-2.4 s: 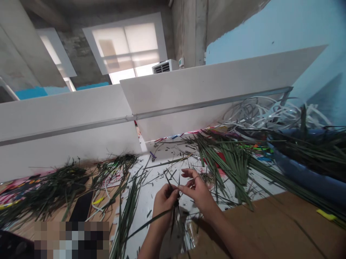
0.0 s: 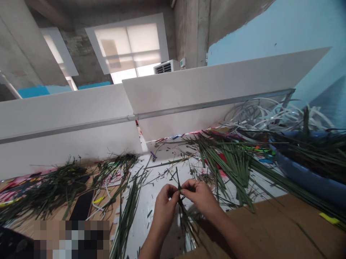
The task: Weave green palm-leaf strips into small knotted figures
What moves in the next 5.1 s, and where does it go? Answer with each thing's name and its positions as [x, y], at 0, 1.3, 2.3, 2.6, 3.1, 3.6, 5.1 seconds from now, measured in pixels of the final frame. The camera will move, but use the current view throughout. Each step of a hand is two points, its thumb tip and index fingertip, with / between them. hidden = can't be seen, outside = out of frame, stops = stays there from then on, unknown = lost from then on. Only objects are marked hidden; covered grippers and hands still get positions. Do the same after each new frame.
left hand: [179, 191]/[178, 195] [183, 194]/[184, 195] [182, 191]/[179, 192] [177, 187]/[174, 190] [175, 185]/[172, 189] [173, 184]/[170, 188] [182, 190]/[178, 191]
right hand: [182, 190]/[182, 192] [187, 188]/[188, 186] [180, 185]/[183, 189] [183, 179]/[187, 184] [182, 183]/[182, 185] [182, 187]/[180, 181] [179, 189]/[179, 188]

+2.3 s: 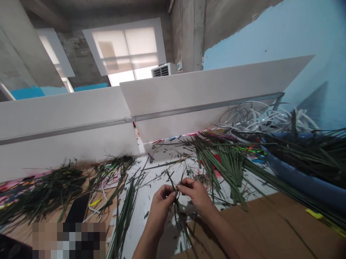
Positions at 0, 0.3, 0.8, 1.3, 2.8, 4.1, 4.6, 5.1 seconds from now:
left hand: [178, 191]/[175, 193] [174, 188]/[170, 191] [171, 186]/[168, 190] [169, 185]/[166, 189] [178, 190]/[175, 192] [175, 190]/[173, 194] [179, 191]/[179, 198] [177, 193]/[175, 193]
right hand: [176, 186]/[179, 190] [179, 180]/[183, 185] [178, 183]/[179, 186] [178, 188]/[177, 181] [175, 189]/[176, 189] [176, 191]/[177, 192] [180, 188]/[175, 187] [180, 193]/[179, 197]

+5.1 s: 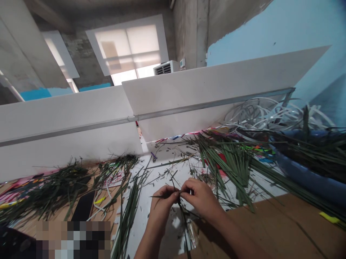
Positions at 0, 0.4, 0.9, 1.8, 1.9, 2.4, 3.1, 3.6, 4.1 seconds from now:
left hand: [180, 193]/[178, 193] [179, 195]/[178, 194] [178, 195]/[180, 195] [173, 193]/[175, 190] [173, 193]/[175, 190] [174, 193]/[178, 192] [176, 194]/[179, 192] [175, 188]/[176, 188] [172, 184]/[172, 186]
right hand: [184, 193]/[183, 197] [182, 193]/[177, 192] [181, 193]/[182, 195] [178, 193]/[178, 191] [179, 194]/[178, 191] [180, 193]/[179, 194] [188, 188]/[182, 187] [183, 188]/[184, 192] [185, 188]/[187, 192]

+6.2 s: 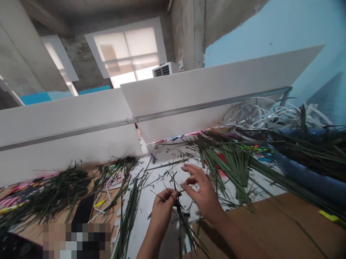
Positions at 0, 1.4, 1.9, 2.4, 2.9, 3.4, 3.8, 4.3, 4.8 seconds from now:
left hand: [179, 191]/[179, 198] [178, 194]/[177, 194] [175, 197]/[179, 189] [176, 194]/[180, 193] [175, 195]/[179, 192] [174, 192]/[174, 192] [175, 194]/[177, 193] stops
right hand: [186, 184]/[182, 171] [183, 198]/[180, 193] [181, 195]/[182, 197] [180, 195]/[179, 193] [182, 189]/[180, 185] [181, 190]/[178, 188] [181, 189]/[180, 189] [183, 192]/[182, 191] [186, 182]/[187, 184]

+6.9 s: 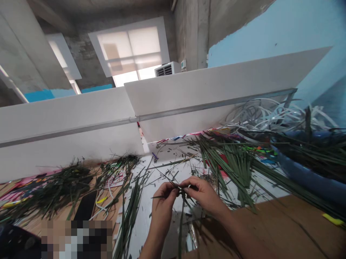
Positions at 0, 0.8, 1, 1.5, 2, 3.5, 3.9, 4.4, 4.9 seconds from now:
left hand: [179, 189]/[178, 188] [185, 193]/[180, 194] [185, 194]/[182, 197] [184, 191]/[179, 187] [181, 190]/[182, 190] [178, 189]/[179, 193] [177, 187]/[176, 193] [175, 185]/[173, 192] [175, 186]/[172, 191]

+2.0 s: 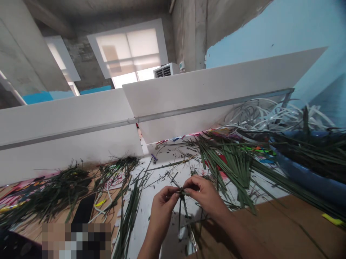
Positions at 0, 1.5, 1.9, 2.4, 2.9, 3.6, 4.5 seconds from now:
left hand: [180, 192]/[181, 192] [177, 191]/[178, 195] [176, 189]/[175, 195] [174, 187]/[172, 194] [174, 188]/[171, 193] [175, 188]/[171, 194] [181, 190]/[179, 188]
right hand: [187, 190]/[185, 190] [184, 191]/[182, 194] [183, 192]/[179, 196] [183, 194]/[181, 197] [183, 193]/[182, 197] [182, 193]/[178, 188] [183, 188]/[183, 190]

